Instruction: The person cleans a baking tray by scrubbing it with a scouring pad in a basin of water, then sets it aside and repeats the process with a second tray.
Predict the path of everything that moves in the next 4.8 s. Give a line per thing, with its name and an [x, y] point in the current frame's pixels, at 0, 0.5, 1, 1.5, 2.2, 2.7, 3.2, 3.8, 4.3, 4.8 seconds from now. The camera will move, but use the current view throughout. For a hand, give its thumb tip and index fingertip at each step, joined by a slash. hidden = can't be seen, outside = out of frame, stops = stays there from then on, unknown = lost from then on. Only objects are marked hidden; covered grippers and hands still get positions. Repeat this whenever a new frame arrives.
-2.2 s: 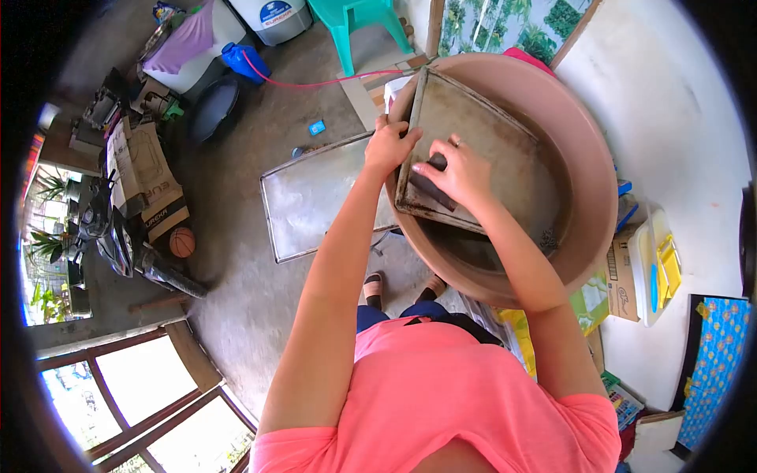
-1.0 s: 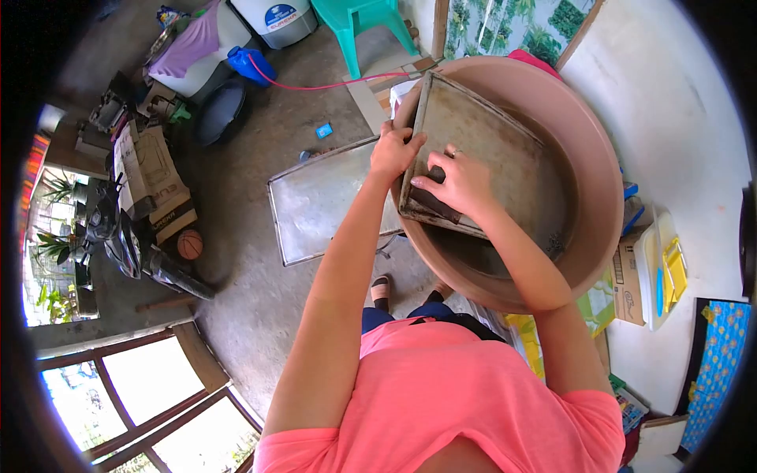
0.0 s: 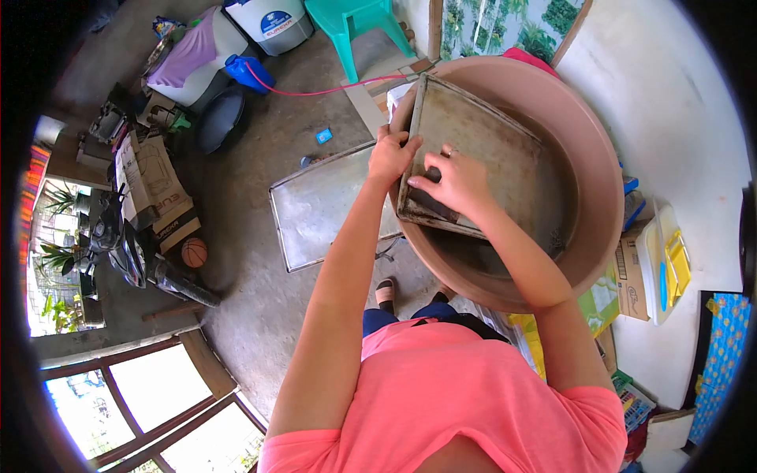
right hand: [414, 184]/[435, 172] [415, 172]/[438, 163] [414, 175]/[438, 166] [422, 188]/[447, 175] [416, 182]/[436, 166] [416, 171]/[436, 158] [418, 165]/[436, 149] [414, 188]/[431, 173] [414, 197]/[430, 182] [422, 197]/[439, 184]

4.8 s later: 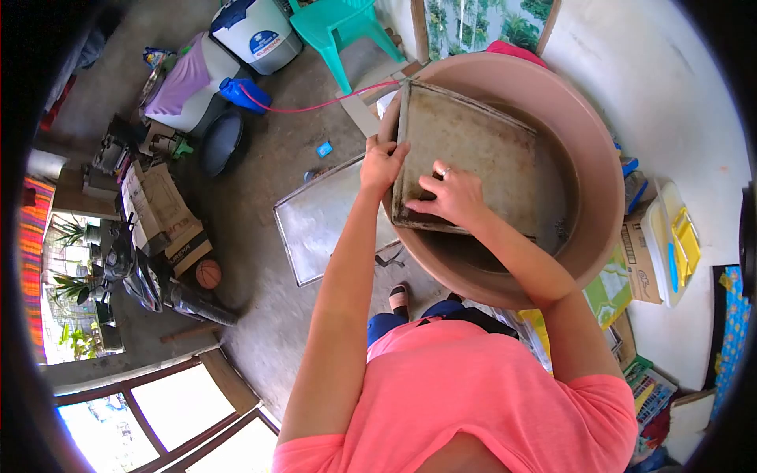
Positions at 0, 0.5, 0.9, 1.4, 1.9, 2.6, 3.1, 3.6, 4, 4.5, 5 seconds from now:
stained metal baking tray: [468, 162] [469, 165] [471, 167] [468, 167] [467, 163] [468, 165] [469, 166] [484, 172] [479, 172] stops
dark square scraper: [431, 201] [489, 187] [477, 188] [463, 198] [432, 208] [423, 213] [445, 200] [450, 201] [368, 210] [372, 205] [380, 200]
left hand: [407, 146]/[398, 147] [409, 145]/[397, 148] [405, 146]/[395, 151] [405, 145]/[393, 153] [405, 145]/[394, 152] [405, 145]/[395, 151] [406, 143]/[395, 133] [434, 213]/[441, 180] [375, 221]/[369, 214] [378, 214]/[376, 220] [383, 210]/[377, 220]
right hand: [414, 204]/[429, 189] [477, 179]/[497, 166] [472, 181]/[486, 166] [460, 190]/[469, 176] [426, 217]/[426, 197] [413, 223]/[416, 200] [435, 189]/[442, 177] [458, 183]/[453, 166] [437, 214]/[460, 167] [435, 219]/[455, 171] [433, 219]/[453, 170]

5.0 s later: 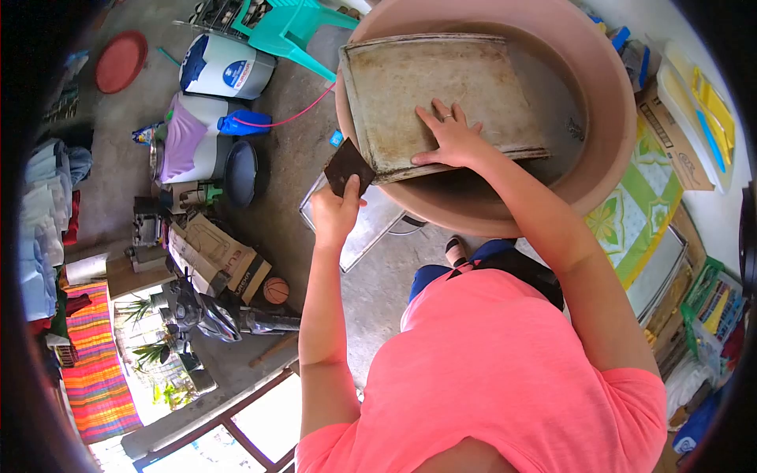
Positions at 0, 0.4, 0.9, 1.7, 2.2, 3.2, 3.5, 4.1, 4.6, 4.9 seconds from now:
dark square scraper: [349, 169] [347, 164] [348, 161] [341, 147] [336, 153] [332, 173] [332, 175] [335, 177] stops
left hand: [354, 177]/[355, 189] [355, 173]/[355, 184] [353, 169]/[351, 182] [348, 155]/[347, 167] [344, 161]/[346, 170] [340, 178]/[344, 182] [341, 181]/[344, 184] [344, 182]/[347, 184] stops

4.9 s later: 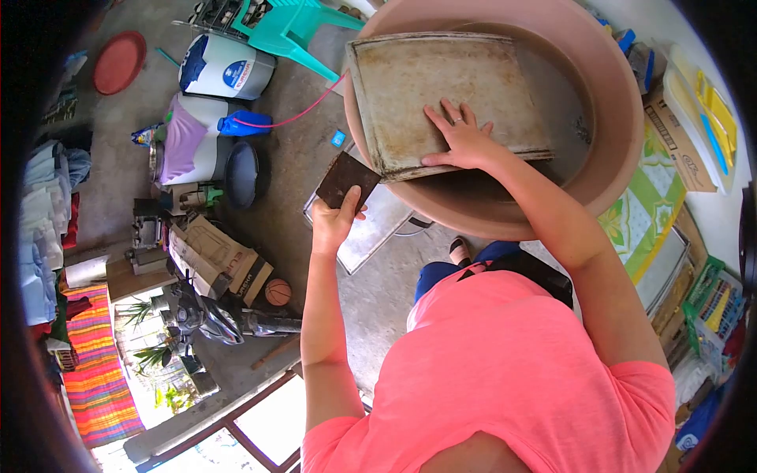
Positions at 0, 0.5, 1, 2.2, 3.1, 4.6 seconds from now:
dark square scraper: [348, 183] [361, 169] [364, 167] [401, 153] [351, 170] [350, 184]
left hand: [358, 187]/[361, 191] [369, 175]/[371, 185] [372, 172]/[372, 184] [406, 164]/[400, 179] [361, 176]/[360, 191] [362, 190]/[367, 208]

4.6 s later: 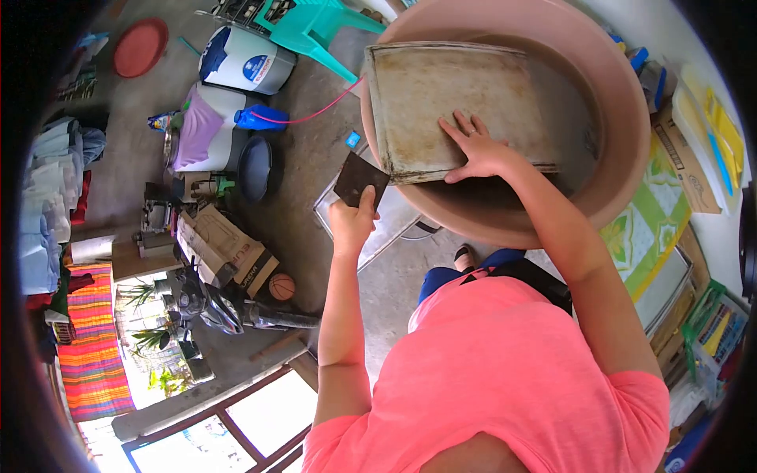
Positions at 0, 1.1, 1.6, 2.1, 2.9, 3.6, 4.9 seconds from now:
dark square scraper: [361, 182] [364, 191] [364, 194] [377, 201] [362, 185] [359, 184] [366, 181]
left hand: [372, 188]/[376, 206] [376, 193]/[381, 210] [375, 195]/[384, 211] [391, 204]/[393, 210] [374, 192]/[374, 207] [372, 190]/[371, 200] [377, 191]/[379, 207]

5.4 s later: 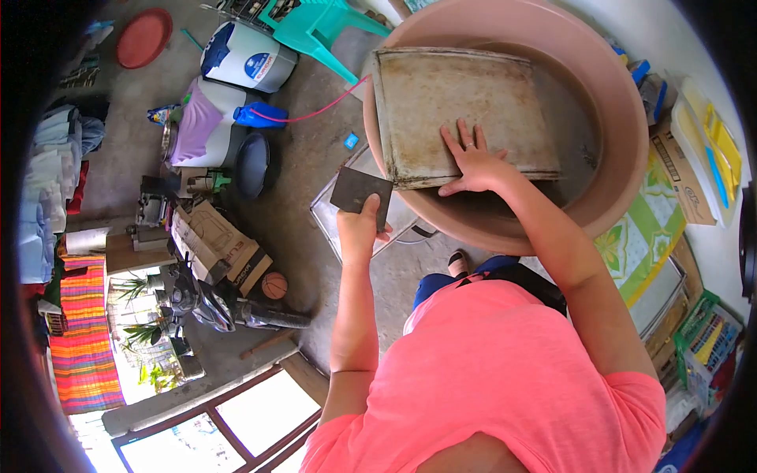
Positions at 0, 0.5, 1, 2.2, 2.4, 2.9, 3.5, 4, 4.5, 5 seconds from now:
dark square scraper: [361, 197] [375, 195] [368, 189] [365, 195] [370, 195] [354, 195] [356, 181] [359, 181] [354, 175] [376, 165]
left hand: [376, 195]/[381, 201] [388, 195]/[391, 207] [379, 194]/[382, 212] [376, 197]/[381, 216] [376, 197]/[380, 216] [367, 197]/[365, 200] [366, 192]/[363, 194] [367, 193]/[363, 196] [365, 186]/[361, 187] [378, 174]/[369, 182]

